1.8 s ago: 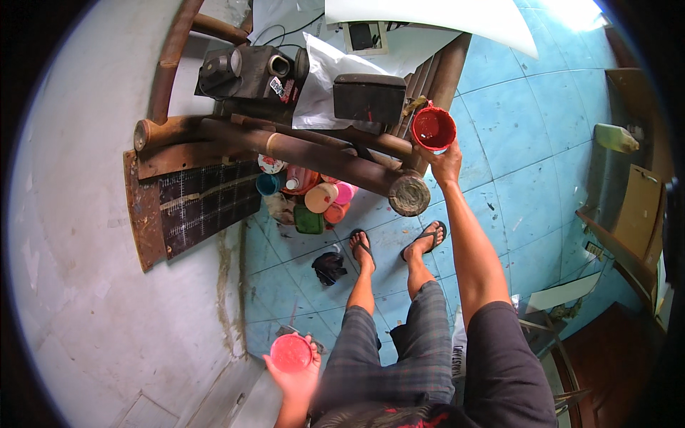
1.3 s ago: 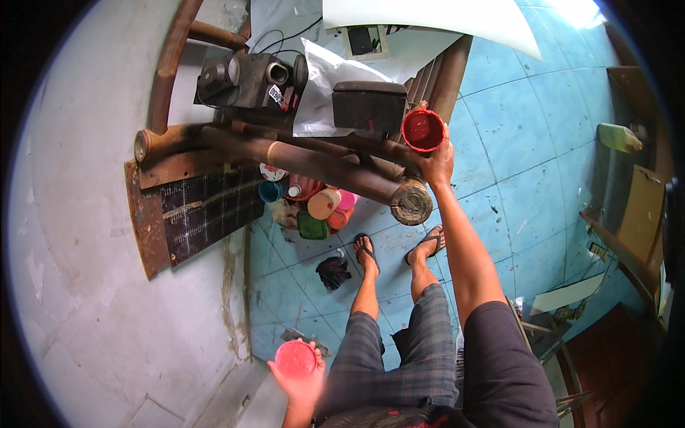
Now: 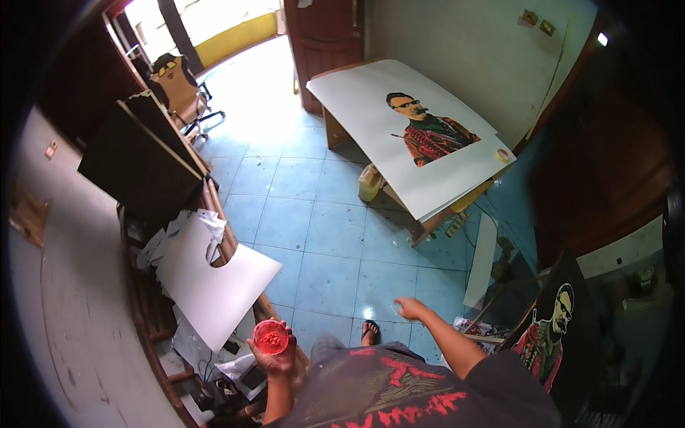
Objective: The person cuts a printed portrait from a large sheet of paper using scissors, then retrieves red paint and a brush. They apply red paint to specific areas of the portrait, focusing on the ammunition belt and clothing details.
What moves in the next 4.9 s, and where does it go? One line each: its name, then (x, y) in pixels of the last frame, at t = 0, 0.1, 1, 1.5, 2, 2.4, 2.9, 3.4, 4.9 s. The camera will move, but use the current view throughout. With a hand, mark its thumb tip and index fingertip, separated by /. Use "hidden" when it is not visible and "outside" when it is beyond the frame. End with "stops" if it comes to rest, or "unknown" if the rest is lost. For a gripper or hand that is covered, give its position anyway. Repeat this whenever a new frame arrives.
round lid with red paint: (271, 338) (270, 329) (253, 97) (193, 128) (205, 63) (215, 60) (234, 34) (250, 25) (287, 5)
left hand: (243, 340)/(269, 321) (244, 329)/(270, 311) (239, 97)/(259, 87) (182, 130)/(195, 124) (197, 62)/(209, 61) (207, 61)/(217, 58) (228, 35)/(236, 33) (245, 26)/(253, 24) (283, 5)/(288, 5)
right hand: (400, 312)/(393, 303) (395, 290)/(389, 280) (339, 204)/(345, 204) (277, 91)/(279, 90) (285, 108)/(292, 109) (272, 69)/(276, 69) (272, 54)/(276, 55) (291, 38)/(294, 40) (314, 7)/(315, 8)

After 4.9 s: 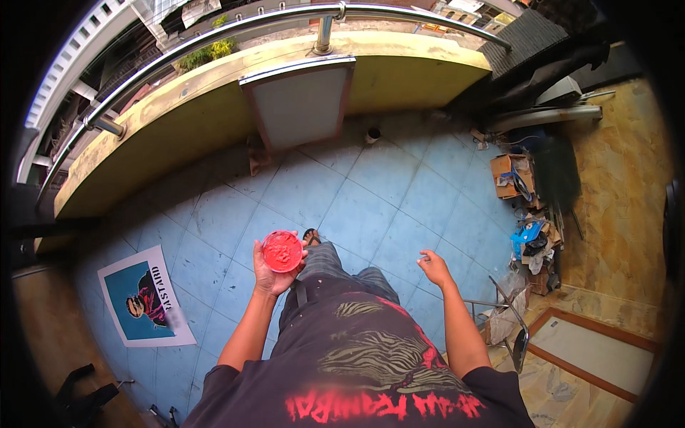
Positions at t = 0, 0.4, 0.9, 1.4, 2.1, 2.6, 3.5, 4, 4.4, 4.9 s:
round lid with red paint: (283, 251) (330, 179) (372, 160) (370, 167) (370, 178) (367, 182) (427, 324) (414, 395) outside outside
thin blue paintbrush: hidden hidden hidden hidden (381, 134) (391, 138) (385, 169) (348, 334) (327, 418) outside
left hand: (253, 240)/(293, 236) (306, 171)/(336, 170) (352, 159)/(376, 155) (351, 167)/(372, 163) (351, 178)/(371, 174) (347, 184)/(367, 175) (427, 346)/(410, 323) (423, 406)/(402, 399) outside outside
right hand: (419, 261)/(422, 253) (421, 194)/(422, 192) (379, 130)/(381, 125) (381, 130)/(380, 129) (387, 131)/(388, 131) (398, 136)/(398, 136) (389, 164)/(387, 166) (351, 322)/(352, 323) (324, 408)/(326, 408) outside

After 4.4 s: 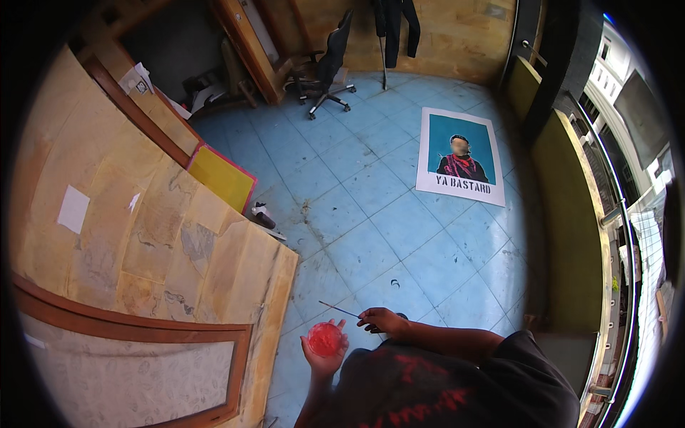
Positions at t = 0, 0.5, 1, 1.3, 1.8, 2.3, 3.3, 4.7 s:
round lid with red paint: (325, 339) (288, 203) (271, 110) (248, 105) (227, 88) (213, 91) (173, 109) (152, 115)
thin blue paintbrush: (347, 312) (306, 205) (280, 105) (253, 101) (231, 84) (216, 88) (175, 107) (150, 117)
left hand: (298, 336)/(331, 321) (266, 198)/(295, 192) (256, 110)/(278, 103) (232, 108)/(254, 100) (218, 90)/(232, 84) (205, 95)/(217, 87) (166, 112)/(173, 108) (148, 120)/(151, 115)
right hand: (365, 320)/(361, 320) (312, 204)/(310, 207) (291, 119)/(290, 120) (265, 105)/(267, 108) (322, 110)/(328, 110) (292, 98)/(294, 98) (238, 104)/(241, 103) (190, 108)/(191, 108)

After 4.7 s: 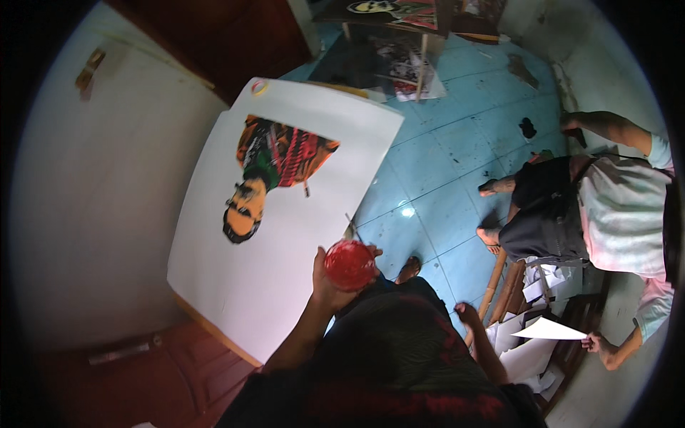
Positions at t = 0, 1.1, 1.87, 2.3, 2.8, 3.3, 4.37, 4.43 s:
round lid with red paint: (350, 264) (414, 142) (418, 149) (475, 168) (533, 169) (533, 98) (504, 42) (503, 50)
thin blue paintbrush: (361, 238) (430, 130) (437, 151) (489, 167) (540, 159) (539, 93) hidden hidden
left hand: (319, 244)/(370, 244) (392, 114)/(431, 136) (407, 114)/(436, 148) (468, 134)/(486, 166) (528, 138)/(536, 171) (521, 76)/(539, 101) (510, 40)/(519, 49) (493, 41)/(504, 49)
right hand: (457, 310)/(459, 311) (457, 246)/(461, 246) (428, 293)/(432, 296) (460, 277)/(462, 279) (500, 267)/(500, 270) (522, 227)/(521, 230) (543, 111)/(542, 114) (541, 109)/(541, 112)

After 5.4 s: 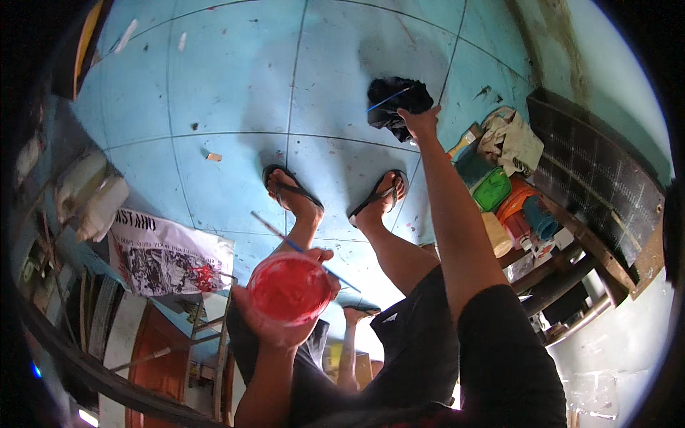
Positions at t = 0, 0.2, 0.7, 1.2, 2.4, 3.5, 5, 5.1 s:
round lid with red paint: (289, 289) (303, 276) (321, 273) hidden hidden hidden hidden hidden
thin blue paintbrush: (305, 251) (323, 244) (333, 242) outside hidden hidden hidden hidden
black rag: (397, 106) (395, 105) (513, 130) (622, 239) hidden hidden hidden hidden
left hand: (229, 290)/(298, 253) (237, 274)/(315, 242) (271, 254)/(330, 237) unknown
right hand: (402, 110)/(425, 109) (411, 106)/(423, 115) (527, 137)/(515, 135) (609, 247)/(604, 232) unknown

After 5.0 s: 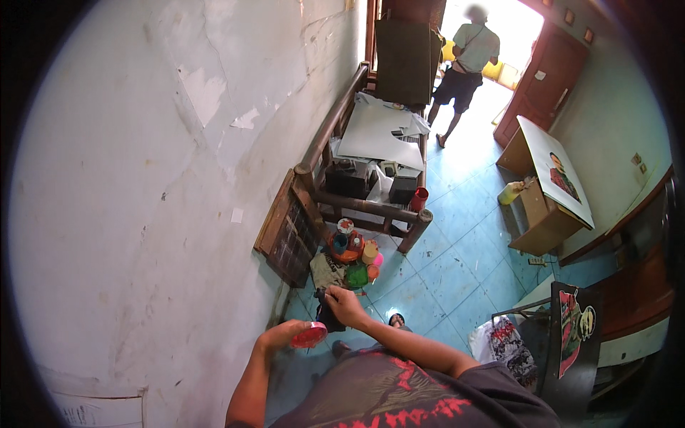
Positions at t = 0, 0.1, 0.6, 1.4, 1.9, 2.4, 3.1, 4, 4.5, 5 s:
round lid with red paint: (308, 336) (309, 336) (304, 341) (294, 345) (286, 346) (291, 344) (258, 345) (386, 297) (481, 279) (518, 272)
thin blue paintbrush: hidden hidden hidden hidden (297, 327) (282, 326) (259, 322) hidden hidden hidden
thin blue paintbrush: hidden hidden hidden hidden hidden hidden hidden (403, 270) (495, 261) (526, 266)
black rag: (327, 312) (331, 309) (320, 319) (312, 321) (315, 311) (311, 332) (288, 317) hidden hidden hidden
left hand: (310, 323)/(319, 334) (308, 324)/(318, 335) (303, 328)/(314, 339) (292, 333)/(305, 345) (283, 332)/(297, 346) (289, 331)/(300, 343) (244, 340)/(270, 339) (380, 273)/(396, 290) (480, 256)/(488, 277) (523, 252)/(522, 276)
right hand: (327, 294)/(329, 295) (327, 292)/(328, 292) (314, 308)/(315, 306) (306, 315)/(307, 309) (306, 300)/(308, 300) (302, 315)/(304, 314) (281, 314)/(279, 313) (403, 264)/(401, 262) (496, 259)/(495, 255) (528, 262)/(526, 260)

